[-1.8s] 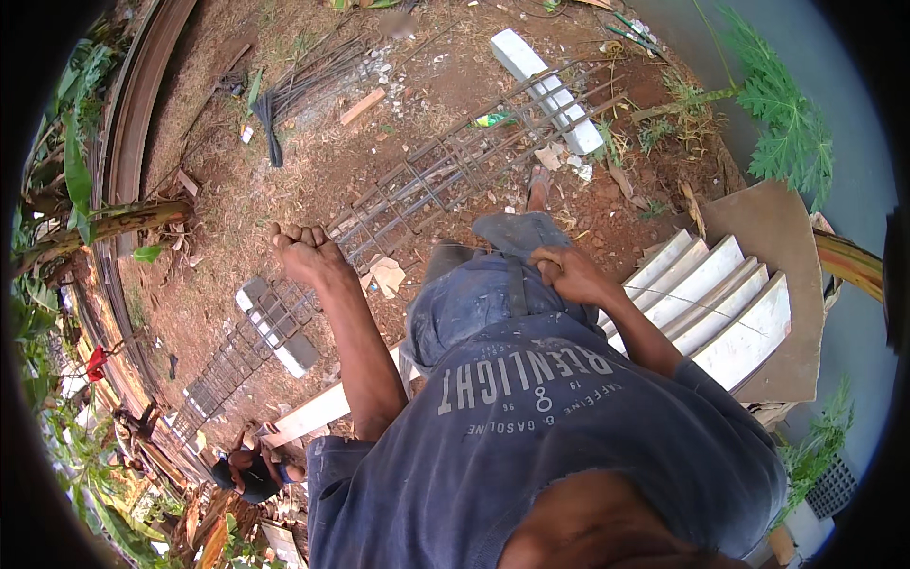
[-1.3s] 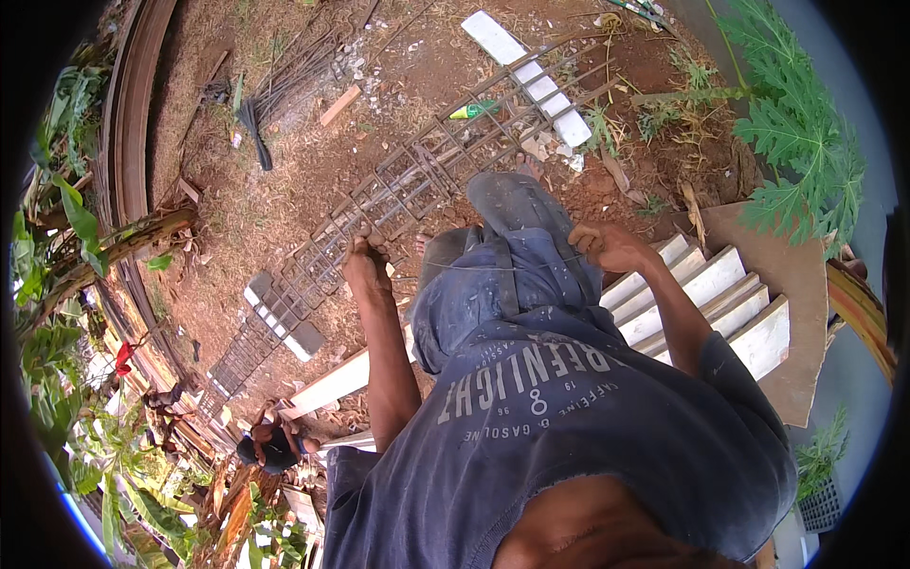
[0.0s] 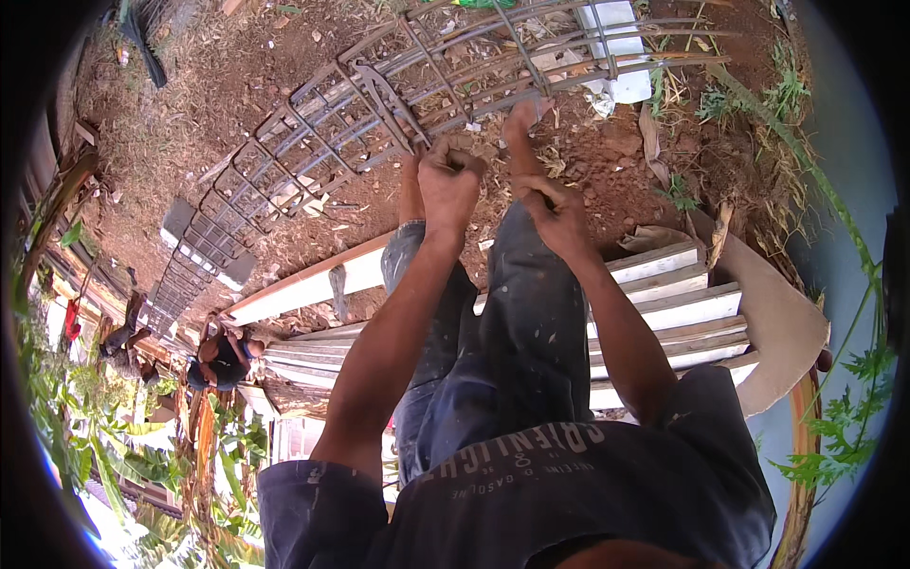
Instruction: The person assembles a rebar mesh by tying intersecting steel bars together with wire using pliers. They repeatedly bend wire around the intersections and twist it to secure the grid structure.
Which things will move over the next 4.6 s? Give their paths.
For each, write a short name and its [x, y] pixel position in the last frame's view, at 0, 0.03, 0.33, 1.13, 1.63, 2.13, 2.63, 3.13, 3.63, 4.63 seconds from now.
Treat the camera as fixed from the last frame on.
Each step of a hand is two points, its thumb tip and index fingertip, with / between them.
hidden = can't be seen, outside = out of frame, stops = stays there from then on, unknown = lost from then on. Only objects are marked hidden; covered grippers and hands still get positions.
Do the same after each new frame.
short piece of thin tie wire: [491, 176] [491, 179] [509, 151] [496, 116] [419, 146] [376, 146] [366, 147] [374, 144] [371, 146] [363, 150]
left hand: [482, 160]/[475, 149] [482, 159]/[475, 147] [483, 145]/[478, 134] [449, 133]/[444, 125] [361, 176]/[360, 174] [343, 169]/[344, 165] [344, 147]/[346, 139] [346, 137]/[348, 128] [361, 121]/[361, 117] [341, 161]/[345, 161]
right hand: [524, 192]/[514, 179] [525, 191]/[514, 178] [544, 167]/[534, 151] [562, 115]/[550, 93] [514, 128]/[500, 112] [413, 128]/[401, 116] [391, 150]/[378, 144] [388, 138]/[381, 133] [380, 123]/[378, 126] [375, 142]/[376, 141]

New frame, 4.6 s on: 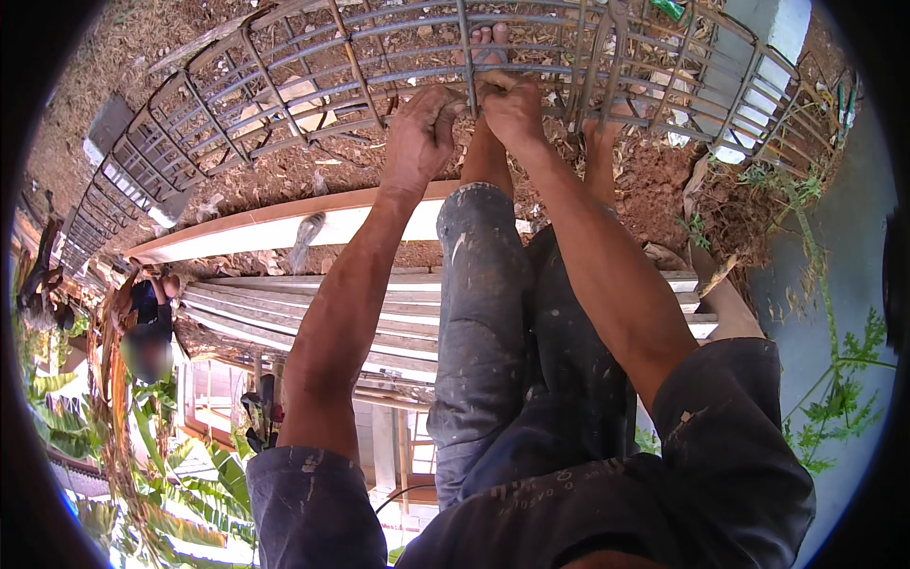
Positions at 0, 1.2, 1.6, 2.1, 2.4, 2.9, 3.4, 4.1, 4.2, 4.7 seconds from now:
metal pliers: [604, 60] [604, 60] [604, 60] [604, 60] [604, 60] [604, 60] [604, 60] [603, 23] [560, 39] [545, 70]
short piece of thin tie wire: [472, 88] [463, 79] [462, 72] [491, 79] [491, 66] [490, 45] [476, 97] [492, 74] [495, 72] [528, 77]
left hand: [453, 95]/[451, 95] [457, 61]/[450, 65] [456, 48]/[453, 40] [463, 85]/[487, 67] [508, 72]/[526, 55] [476, 79]/[474, 43] [475, 94]/[464, 72] [492, 60]/[501, 62] [501, 60]/[512, 66] [531, 88]/[536, 86]
right hand: [480, 82]/[477, 80] [460, 79]/[476, 87] [459, 83]/[474, 92] [479, 78]/[488, 80] [523, 75]/[524, 79] [515, 44]/[519, 50] [594, 78]/[631, 61] [606, 86]/[593, 45] [598, 96]/[573, 40] [605, 104]/[574, 58]

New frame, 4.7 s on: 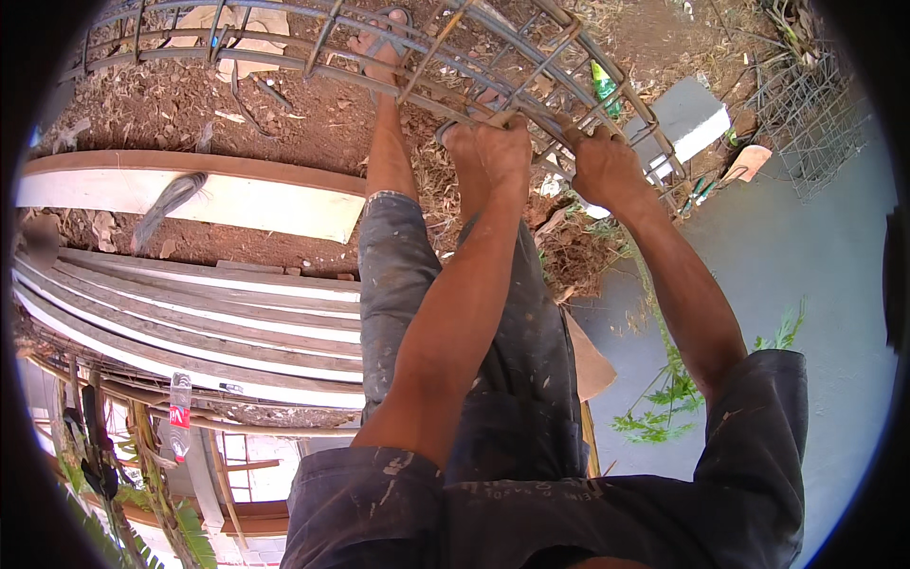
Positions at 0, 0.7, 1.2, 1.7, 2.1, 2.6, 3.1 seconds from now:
metal pliers: [549, 122] [544, 161] [525, 133] [564, 160] [588, 133] [530, 125] [519, 134]
left hand: [504, 124]/[503, 122] [528, 132]/[520, 128] [559, 133]/[521, 133] [566, 118]/[546, 131] [558, 91]/[568, 96] [563, 120]/[557, 129] [527, 124]/[498, 128]
right hand: [588, 166]/[575, 125] [528, 183]/[532, 185] [524, 209]/[533, 202] [560, 178]/[548, 194] [617, 159]/[614, 125] [560, 194]/[574, 189] [507, 221]/[502, 220]

